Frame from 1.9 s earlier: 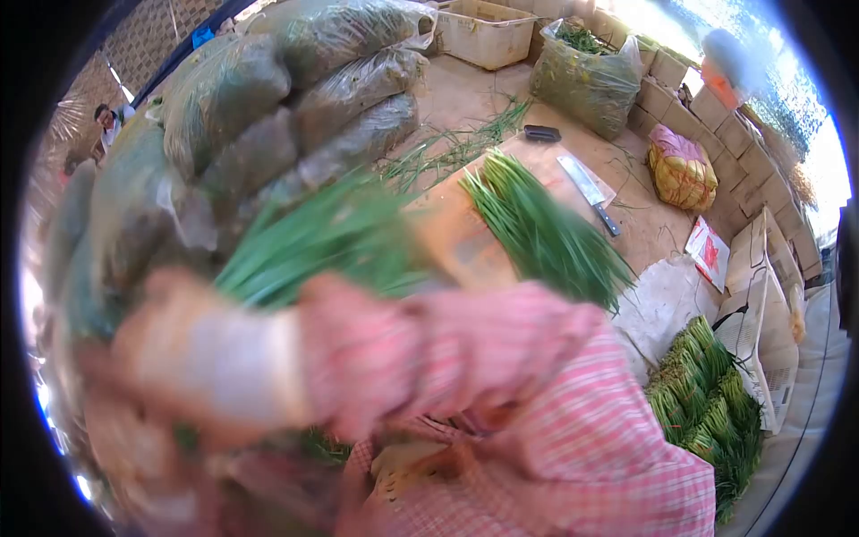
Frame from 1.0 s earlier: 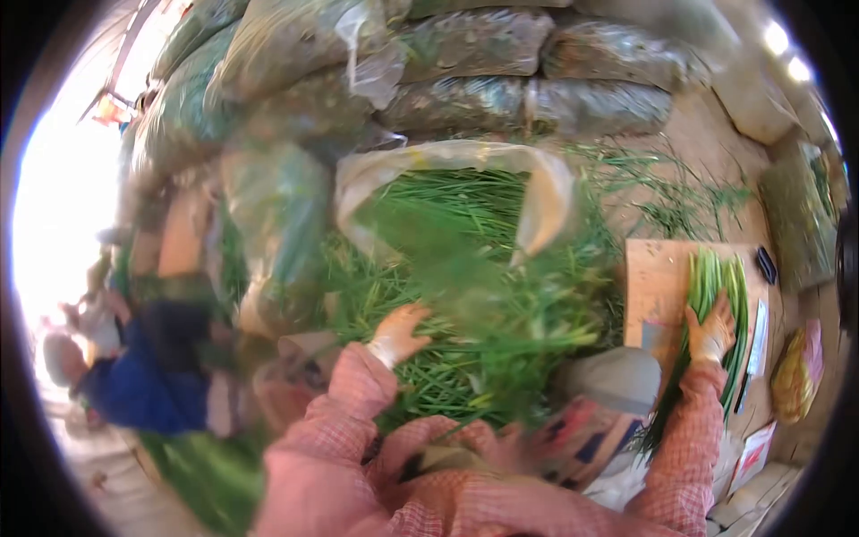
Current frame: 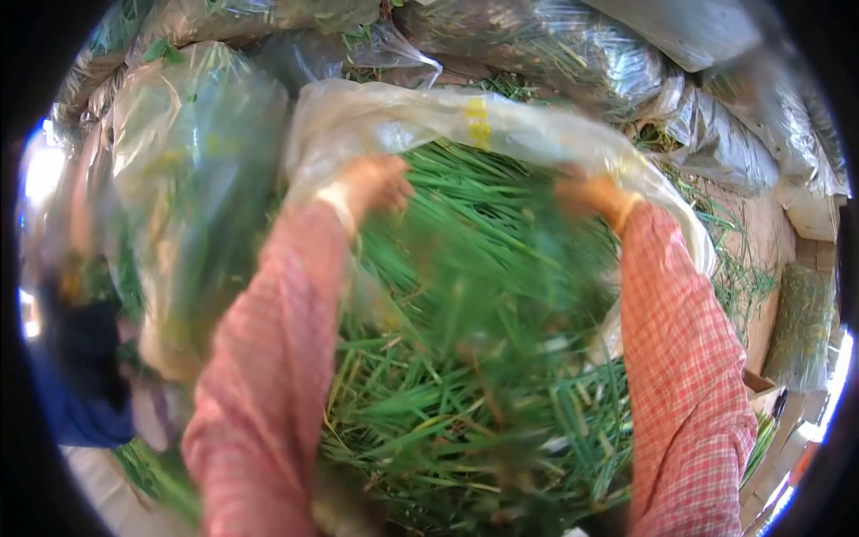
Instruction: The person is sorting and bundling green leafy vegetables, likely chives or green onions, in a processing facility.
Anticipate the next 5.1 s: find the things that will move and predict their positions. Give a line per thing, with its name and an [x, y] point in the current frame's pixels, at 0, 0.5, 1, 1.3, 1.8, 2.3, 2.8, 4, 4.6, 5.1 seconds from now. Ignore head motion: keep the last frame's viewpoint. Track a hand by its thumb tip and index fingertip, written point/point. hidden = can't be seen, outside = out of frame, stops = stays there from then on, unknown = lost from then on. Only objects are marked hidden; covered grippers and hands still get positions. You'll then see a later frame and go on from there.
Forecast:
open clear plastic bag of chives: [490, 201] [441, 126] [403, 125] [413, 127] [425, 139] [412, 177] stops
bunch of long chives with pale stems: hidden [464, 149] [462, 162] [462, 162] [451, 164] [389, 248] [397, 258] [318, 284] [340, 297] [98, 444]
left hand: [399, 165]/[404, 175] [351, 87]/[332, 54] [342, 95]/[321, 53] [343, 89]/[319, 58] [330, 83]/[314, 69] [360, 266]/[347, 244] [344, 254]/[316, 249] [332, 291]/[308, 268] [317, 294]/[315, 279] unknown
right hand: [551, 186]/[554, 173] [442, 147]/[433, 134] [447, 148]/[468, 115] [453, 166]/[472, 127] [437, 172]/[450, 155] [435, 259]/[412, 211] [418, 284]/[405, 247] [311, 252]/[306, 234] [324, 266]/[304, 262] [362, 213]/[361, 178]

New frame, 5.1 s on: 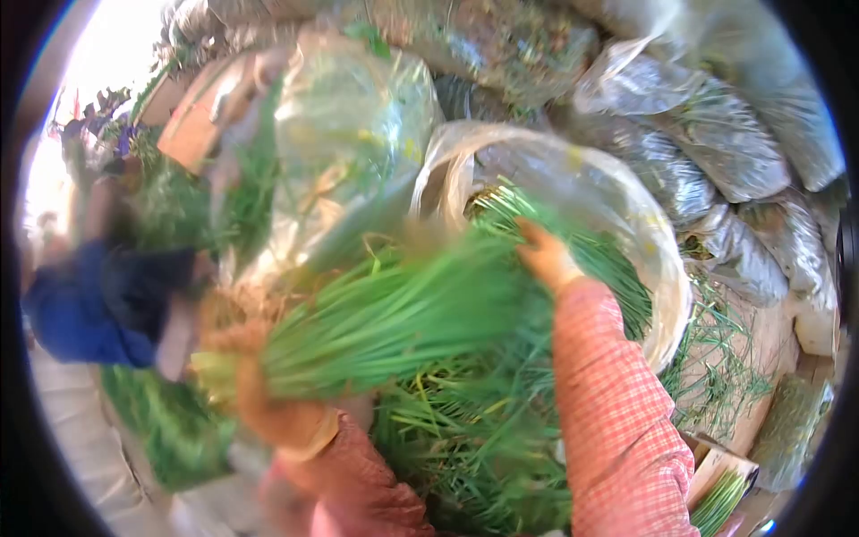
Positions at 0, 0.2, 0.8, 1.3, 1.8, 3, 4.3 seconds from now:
bunch of long chives with pale stems: [383, 322] hidden outside hidden hidden outside hidden
right hand: [520, 246]/[520, 223] [627, 333]/[607, 309] outside outside outside outside outside

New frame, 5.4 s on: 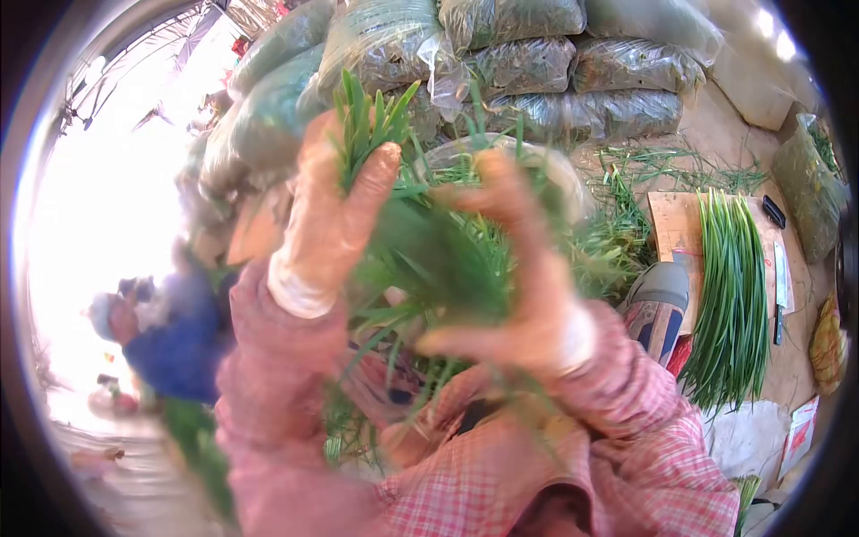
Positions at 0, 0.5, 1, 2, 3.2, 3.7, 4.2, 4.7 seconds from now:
bunch of long chives with pale stems: [416, 235] [341, 198] [339, 210] [250, 280] [241, 165] [351, 172] [310, 151] [337, 201]
left hand: [341, 119]/[347, 124] [190, 76]/[235, 85] [175, 73]/[188, 89] [120, 122]/[126, 145] [123, 22]/[140, 32] [186, 42]/[194, 49] [147, 17]/[153, 37] unknown
right hand: [437, 326]/[483, 161] [447, 301]/[438, 258] [502, 304]/[495, 297] [436, 422]/[397, 376] [281, 234]/[247, 133] [441, 321]/[434, 312] [508, 372]/[497, 345] [329, 155]/[303, 183]

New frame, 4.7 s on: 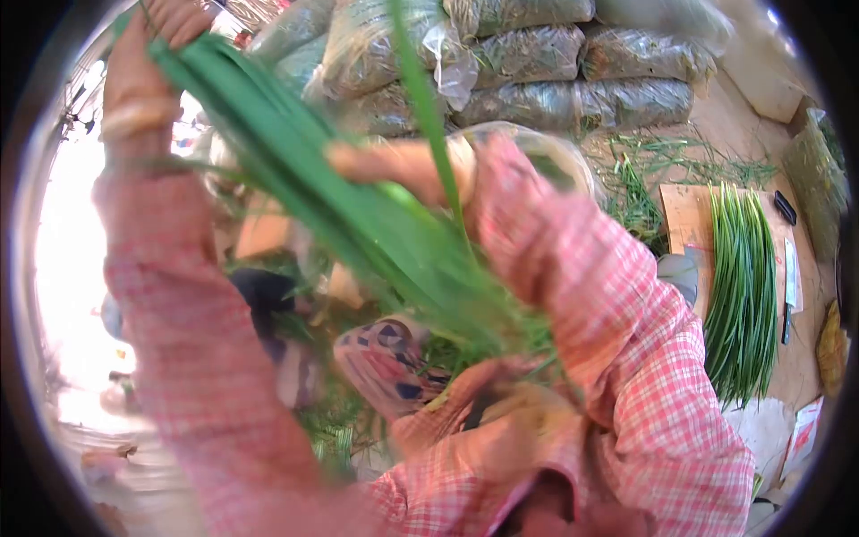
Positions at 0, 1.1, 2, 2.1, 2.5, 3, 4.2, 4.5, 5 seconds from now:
bunch of long chives with pale stems: [342, 208] [383, 359] [374, 359] [377, 359] [381, 356] stops
right hand: [331, 161]/[307, 188] [604, 235]/[607, 240] [494, 253]/[503, 265] [545, 234]/[546, 237] [452, 336]/[458, 336] [477, 310]/[490, 288] [521, 316]/[519, 294] [459, 351]/[450, 338] [518, 276]/[513, 288]

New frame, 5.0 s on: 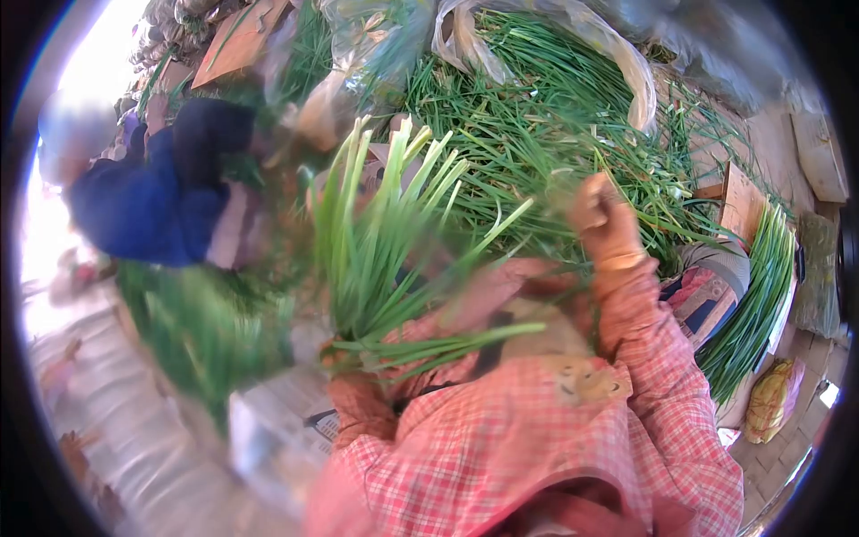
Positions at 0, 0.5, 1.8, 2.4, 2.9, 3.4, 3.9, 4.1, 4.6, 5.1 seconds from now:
bunch of long chives with pale stems: [383, 244] [380, 248] [405, 266] [432, 259] [432, 264] [409, 263] [417, 250] [415, 248] [426, 246] [431, 259]
left hand: [533, 287]/[550, 277] [525, 286]/[546, 271] [250, 321]/[268, 331] [255, 307]/[272, 317] [269, 298]/[284, 309] [301, 257]/[314, 274] [421, 238]/[420, 262] [503, 252]/[490, 274] [493, 220]/[488, 241] [402, 235]/[409, 252]
right hand: [600, 178]/[594, 191] [559, 243]/[552, 236] [402, 133]/[400, 114] [579, 112]/[569, 92] [472, 138]/[490, 118] [443, 148]/[458, 127] [489, 447]/[477, 430] [580, 205]/[576, 171] [543, 195]/[542, 191] [551, 228]/[536, 216]

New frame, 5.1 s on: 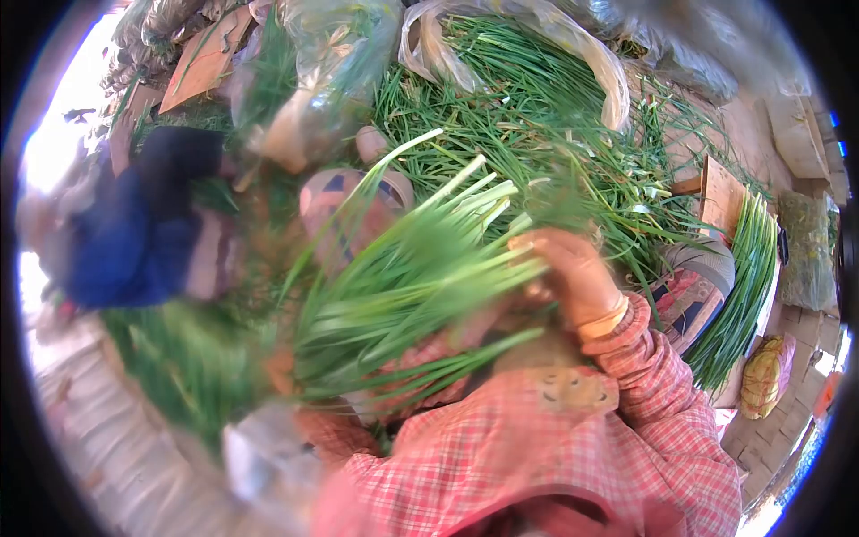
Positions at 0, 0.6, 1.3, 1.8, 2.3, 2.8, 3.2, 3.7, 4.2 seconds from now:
bunch of long chives with pale stems: [413, 289] [411, 289] [404, 288] [406, 294] [413, 293] [423, 302] [424, 299] [421, 302] [418, 313]
left hand: [381, 267]/[390, 283] [279, 353]/[288, 355] [282, 354]/[289, 354] [279, 359]/[284, 358] [283, 354]/[284, 350] [268, 351]/[275, 353] [251, 354]/[262, 358] [239, 362]/[253, 370] [241, 366]/[257, 377]
right hand: [535, 251]/[519, 238] [552, 244]/[552, 215] [475, 271]/[486, 255] [462, 296]/[469, 276] [590, 179]/[594, 175] [535, 213]/[538, 211] [704, 190]/[707, 177] [496, 241]/[483, 230] [516, 281]/[510, 265]

